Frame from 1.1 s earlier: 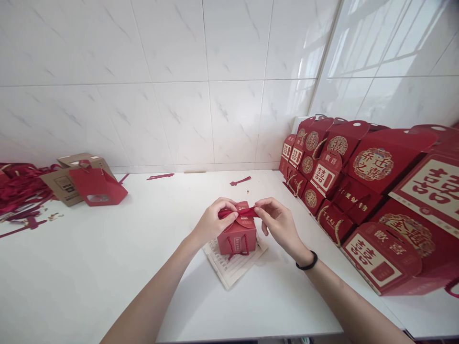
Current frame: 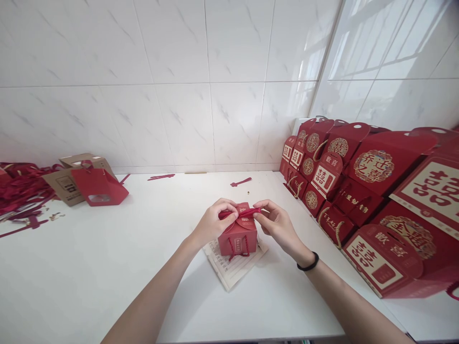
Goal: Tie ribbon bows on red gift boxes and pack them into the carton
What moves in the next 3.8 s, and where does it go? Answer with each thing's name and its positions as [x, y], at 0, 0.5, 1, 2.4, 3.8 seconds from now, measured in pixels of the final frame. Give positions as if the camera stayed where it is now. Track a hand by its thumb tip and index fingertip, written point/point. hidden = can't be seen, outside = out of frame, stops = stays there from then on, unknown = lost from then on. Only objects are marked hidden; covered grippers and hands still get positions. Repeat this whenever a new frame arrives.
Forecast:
left hand: [237, 213]/[238, 218] [238, 213]/[239, 218] [239, 215]/[238, 218] [238, 213]/[237, 218] [220, 231]/[212, 236]
right hand: [253, 212]/[255, 210] [255, 209]/[256, 205] [254, 207]/[255, 207] [255, 212]/[254, 223] [255, 220]/[265, 228]

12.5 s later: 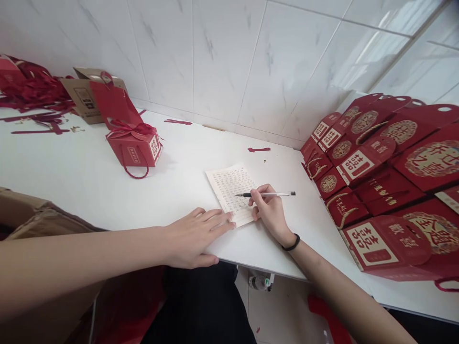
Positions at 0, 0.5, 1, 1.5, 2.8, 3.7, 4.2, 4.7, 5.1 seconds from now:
red gift box with ribbon bow: [135, 145] [135, 145] [135, 145] [135, 145] [135, 150] [202, 191] [201, 199] stops
black and clear pen: [266, 194] [273, 209] [269, 207] [270, 207] [279, 203] [250, 175] [250, 182] [256, 196] [255, 206]
left hand: [216, 258]/[234, 228] [212, 258]/[233, 230] [212, 258]/[232, 229] [212, 258]/[232, 230] [148, 146]/[114, 128] [201, 173]/[196, 174] [206, 181]/[198, 180] stops
right hand: [251, 189]/[256, 196] [244, 201]/[255, 213] [245, 205]/[257, 214] [245, 205]/[257, 214] [263, 185]/[258, 197] [231, 160]/[229, 172] [226, 167]/[226, 176] [225, 182]/[232, 184] [224, 192]/[229, 190]

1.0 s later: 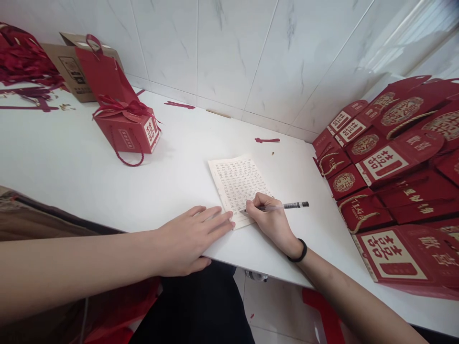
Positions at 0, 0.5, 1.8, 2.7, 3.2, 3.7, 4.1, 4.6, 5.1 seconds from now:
red gift box with ribbon bow: [128, 129] [128, 129] [128, 133] [201, 185] [200, 193] [199, 193] [199, 195] [200, 189] [202, 193]
black and clear pen: [277, 206] [278, 206] [287, 201] [258, 169] [258, 178] [265, 195] [263, 207] [181, 244] [170, 247]
left hand: [210, 258]/[233, 228] [210, 258]/[233, 228] [141, 128]/[101, 105] [201, 164]/[196, 164] [206, 173]/[197, 172] [204, 169]/[195, 173] [205, 171]/[195, 176] [204, 172]/[195, 175] [202, 176]/[196, 176]
right hand: [249, 202]/[263, 213] [250, 202]/[262, 213] [271, 180]/[263, 193] [238, 150]/[233, 164] [231, 158]/[230, 169] [229, 177]/[237, 179] [228, 189]/[233, 186] [176, 214]/[164, 224] [170, 202]/[164, 226]

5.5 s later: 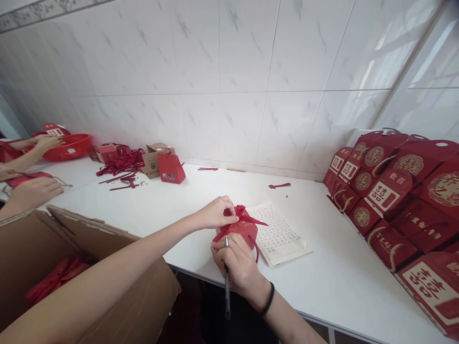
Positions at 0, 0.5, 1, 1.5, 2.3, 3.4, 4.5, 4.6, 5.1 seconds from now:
black and clear pen: [227, 277] [280, 231] [283, 241] [268, 226] [268, 219] [265, 215] [256, 236] stops
left hand: [239, 219]/[233, 221] [239, 219]/[234, 220] [238, 219]/[234, 220] [239, 219]/[234, 220] [239, 219]/[234, 219] [229, 211]/[217, 218] [227, 206]/[221, 215] [228, 205]/[224, 213] [229, 211]/[227, 216]
right hand: [220, 249]/[221, 266] [257, 217]/[265, 226] [259, 224]/[267, 226] [254, 209]/[255, 204] [248, 208]/[256, 209] [240, 203]/[249, 207] [237, 218]/[242, 217] stops

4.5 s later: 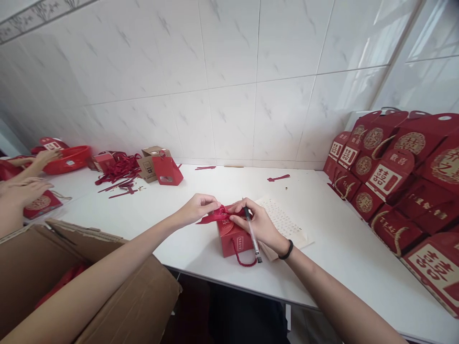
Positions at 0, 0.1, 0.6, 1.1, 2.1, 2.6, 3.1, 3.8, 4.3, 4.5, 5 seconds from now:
black and clear pen: [252, 232] [252, 230] [251, 232] [251, 232] [234, 259] [281, 225] [280, 230] [292, 237] [320, 216] [285, 209] [265, 219]
left hand: [222, 204]/[217, 213] [222, 203]/[219, 211] [222, 209]/[223, 214] [224, 212]/[217, 212] [214, 216]/[218, 215] [242, 222]/[237, 214] [235, 215]/[232, 215] [235, 216]/[231, 219] [233, 212]/[230, 213] [223, 207]/[217, 209] [225, 211]/[223, 208]
right hand: [231, 215]/[237, 214] [231, 215]/[236, 214] [232, 216]/[234, 215] [230, 216]/[233, 215] [231, 232]/[226, 247] [255, 211]/[263, 216] [251, 217]/[258, 222] [259, 230]/[267, 226] [272, 210]/[282, 219] [259, 194]/[265, 202] [241, 204]/[250, 209]

